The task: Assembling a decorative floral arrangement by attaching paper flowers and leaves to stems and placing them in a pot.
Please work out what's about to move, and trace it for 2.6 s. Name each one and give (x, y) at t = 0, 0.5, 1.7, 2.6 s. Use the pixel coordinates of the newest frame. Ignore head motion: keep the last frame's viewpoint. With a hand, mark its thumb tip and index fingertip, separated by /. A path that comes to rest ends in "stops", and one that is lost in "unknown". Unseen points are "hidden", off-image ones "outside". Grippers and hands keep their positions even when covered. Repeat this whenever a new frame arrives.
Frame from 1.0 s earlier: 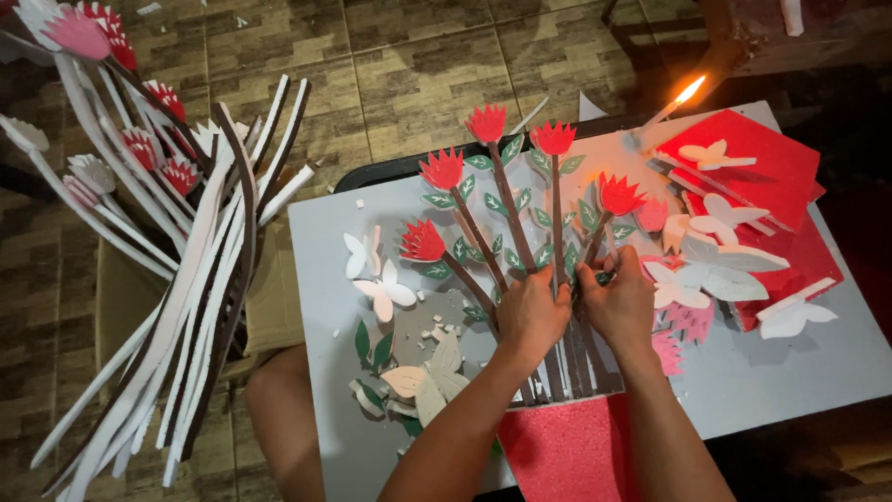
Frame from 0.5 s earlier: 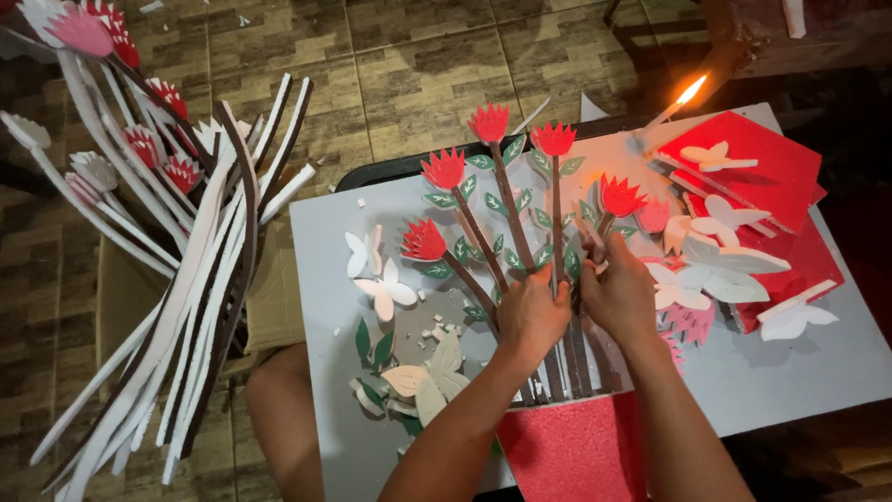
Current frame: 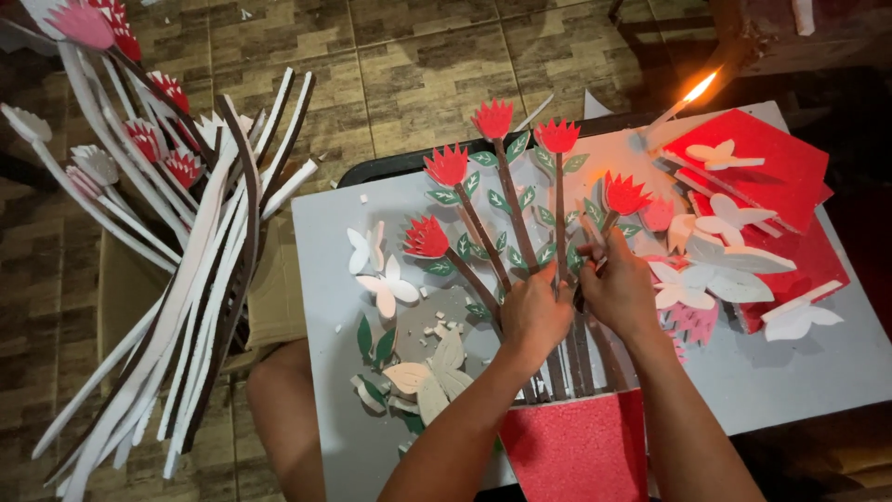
left hand: (558, 285)/(547, 265) (560, 287)/(548, 265) (568, 287)/(557, 265) outside
right hand: (588, 271)/(598, 261) (581, 272)/(596, 261) (588, 278)/(618, 272) (841, 370)/(852, 377)

